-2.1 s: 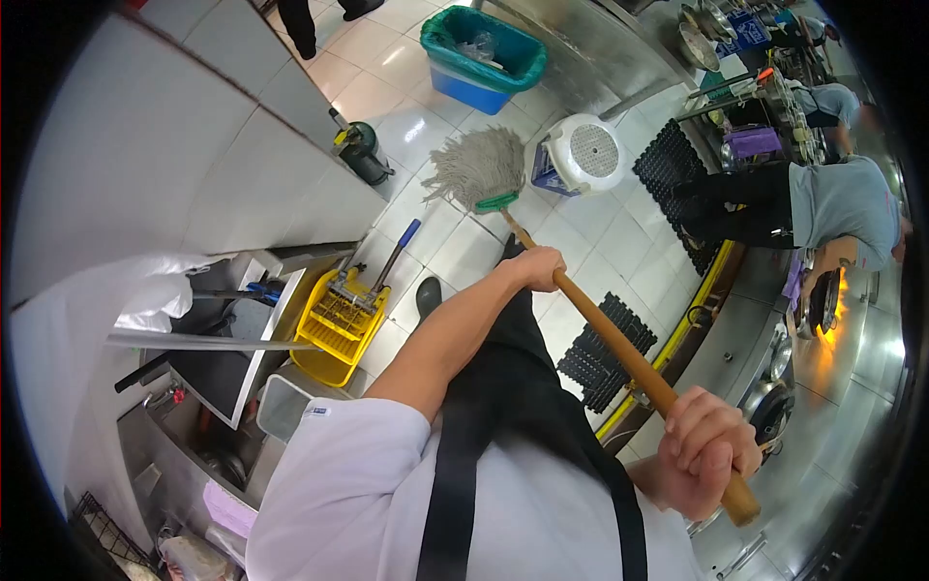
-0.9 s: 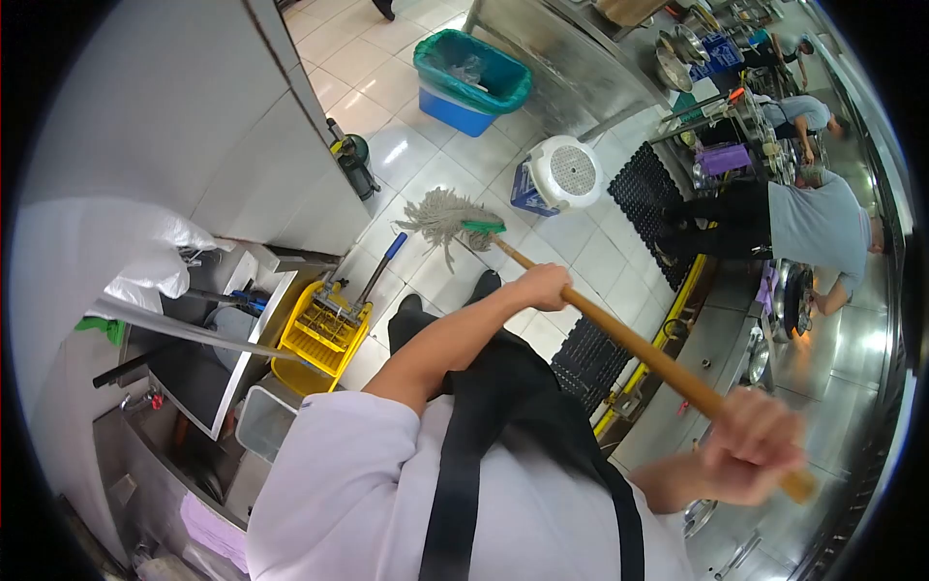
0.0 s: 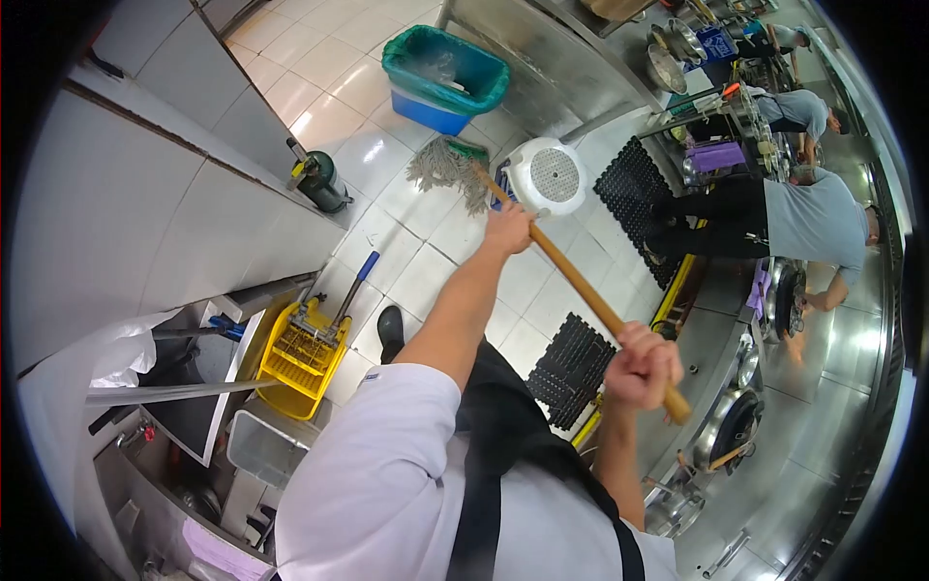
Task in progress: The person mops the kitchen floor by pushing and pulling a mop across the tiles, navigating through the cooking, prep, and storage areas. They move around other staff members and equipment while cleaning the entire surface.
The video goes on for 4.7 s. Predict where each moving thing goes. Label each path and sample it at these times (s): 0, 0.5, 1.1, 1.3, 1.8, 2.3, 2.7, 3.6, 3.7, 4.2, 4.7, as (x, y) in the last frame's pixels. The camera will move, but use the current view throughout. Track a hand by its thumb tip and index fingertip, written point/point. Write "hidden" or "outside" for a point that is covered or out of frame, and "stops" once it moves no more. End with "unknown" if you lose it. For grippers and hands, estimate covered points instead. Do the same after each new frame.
string mop with wooden handle: (540, 240) (491, 278) (499, 346) (504, 378) (492, 406) (604, 508) (585, 406) (447, 444) (436, 443) (456, 453) (524, 473)
left hand: (525, 236)/(529, 223) (483, 270)/(482, 259) (498, 325)/(493, 321) (503, 359)/(494, 350) (483, 360)/(477, 355) (606, 449)/(587, 439) (583, 323)/(582, 317) (478, 398)/(474, 390) (465, 395)/(461, 388) (468, 397)/(463, 395) (512, 398)/(507, 399)
right hand: (665, 350)/(648, 370) (650, 394)/(641, 408) (671, 498)/(666, 499) (647, 560)/(649, 549) outside unknown

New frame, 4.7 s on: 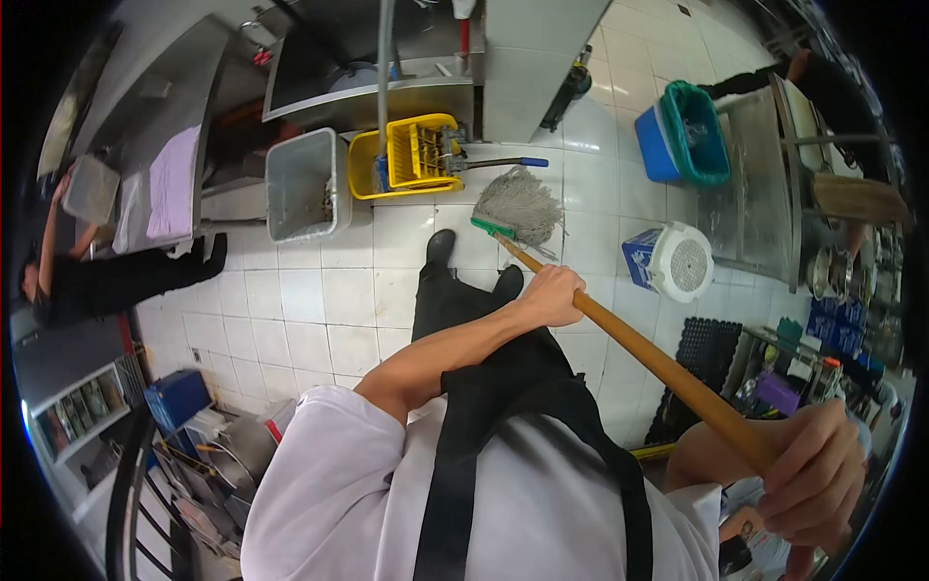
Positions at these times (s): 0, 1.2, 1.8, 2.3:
string mop with wooden handle: (592, 309) (310, 277) (354, 283) (355, 284)
left hand: (578, 302)/(571, 300) (410, 255)/(407, 248) (431, 257)/(433, 249) (438, 256)/(434, 252)
right hand: (773, 578)/(784, 529) (122, 458)/(179, 459) (198, 520)/(280, 474) (218, 569)/(291, 510)

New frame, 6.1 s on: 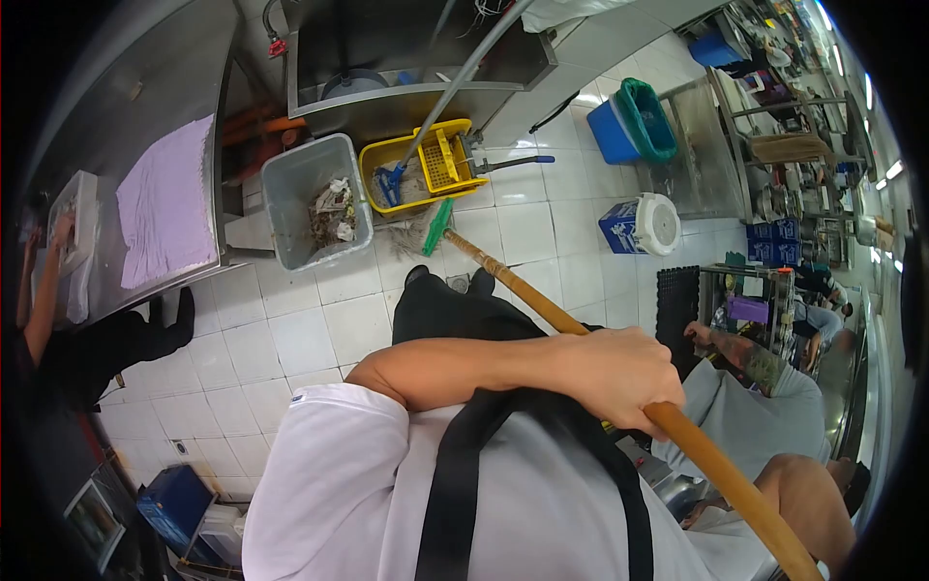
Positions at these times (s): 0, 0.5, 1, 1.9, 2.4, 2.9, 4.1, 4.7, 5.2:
string mop with wooden handle: (559, 318) (583, 304) (606, 291) (664, 242) (693, 216) (791, 133) (644, 170) (478, 360) (267, 523)

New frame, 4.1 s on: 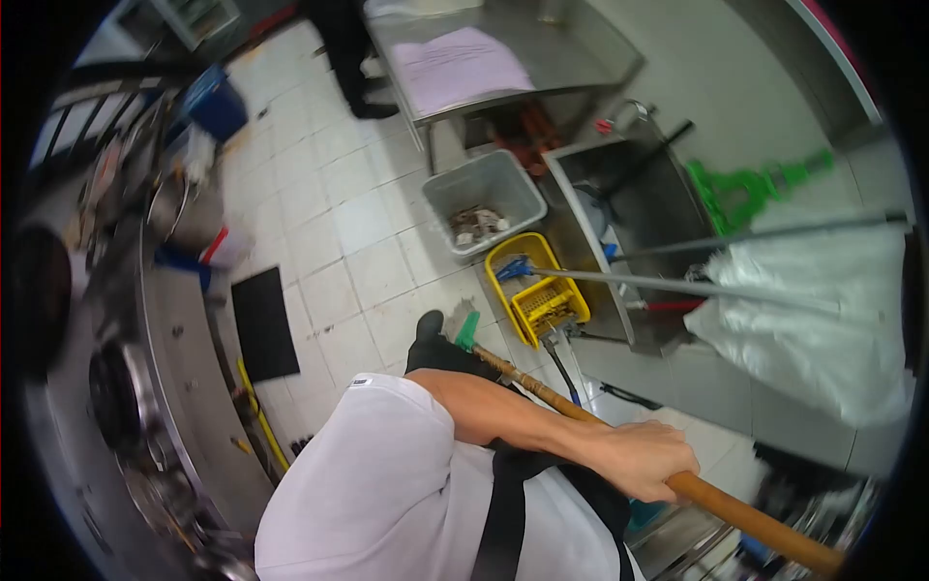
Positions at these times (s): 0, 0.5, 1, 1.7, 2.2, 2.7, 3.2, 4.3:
string mop with wooden handle: (578, 414) (367, 282) (247, 135) (136, 164) (174, 143) (188, 127) (198, 62) hidden
left hand: (670, 500)/(671, 484) (438, 309)/(438, 291) (290, 153)/(289, 150) (224, 167)/(229, 172) (213, 164)/(216, 165) (202, 126)/(205, 129) (209, 63)/(209, 67) unknown
right hand: (718, 428)/(719, 420) (787, 225)/(783, 148) unknown

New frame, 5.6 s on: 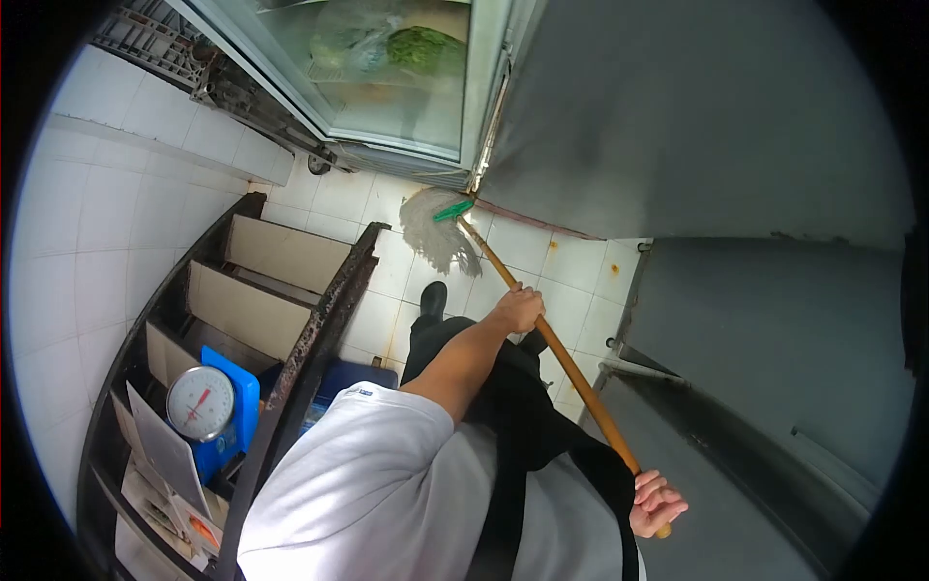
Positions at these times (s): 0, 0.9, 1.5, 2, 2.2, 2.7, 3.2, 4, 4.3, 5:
string mop with wooden handle: (549, 336) (360, 223) (340, 265) (529, 297) (517, 288) (382, 189) (298, 204) (297, 253) (325, 270) (404, 258)
left hand: (528, 325)/(537, 319) (364, 222)/(367, 213) (344, 249)/(338, 232) (518, 280)/(516, 276) (516, 275)/(511, 274) (436, 190)/(432, 193) (361, 172)/(349, 196) (313, 221)/(311, 214) (338, 253)/(339, 242) (439, 243)/(437, 233)
right hand: (688, 512)/(666, 498) (450, 240)/(427, 246) (371, 328)/(354, 336) (668, 425)/(655, 420) (672, 407)/(666, 404) (440, 169)/(434, 174) unknown

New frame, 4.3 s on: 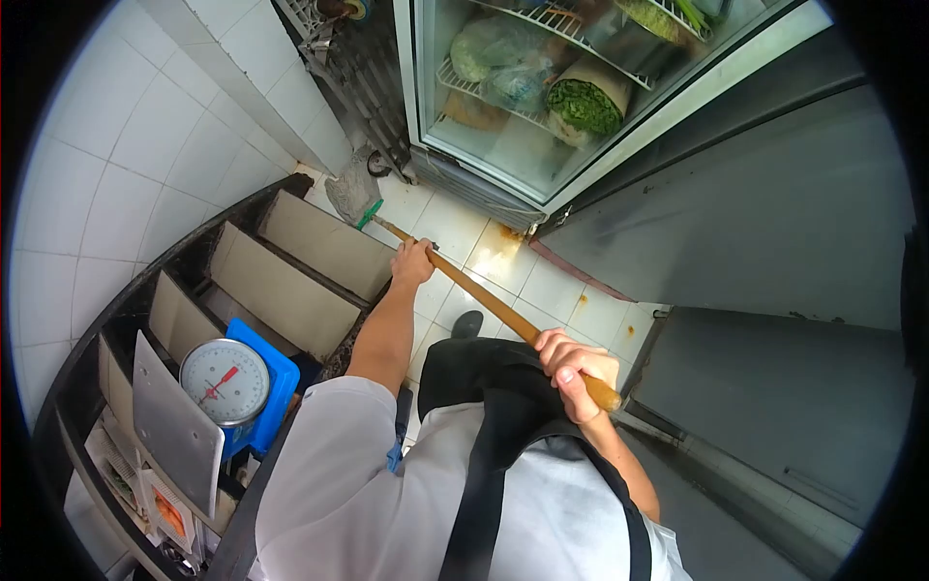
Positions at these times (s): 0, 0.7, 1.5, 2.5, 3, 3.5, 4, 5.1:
string mop with wooden handle: (453, 273) (557, 282) (428, 215) (537, 243) (416, 226) (522, 249) (451, 226) (542, 270)
left hand: (428, 259)/(429, 249) (538, 275)/(536, 266) (403, 225)/(398, 209) (525, 253)/(517, 254) (393, 230)/(385, 216) (508, 253)/(497, 254) (435, 223)/(429, 223) (537, 259)/(533, 257)
right hand: (558, 370)/(560, 383) (720, 418)/(695, 425) (510, 233)/(507, 248) (745, 306)/(722, 325) (486, 249)/(491, 259) (707, 344)/(685, 346) (573, 263)/(568, 286) (676, 395)/(666, 404)

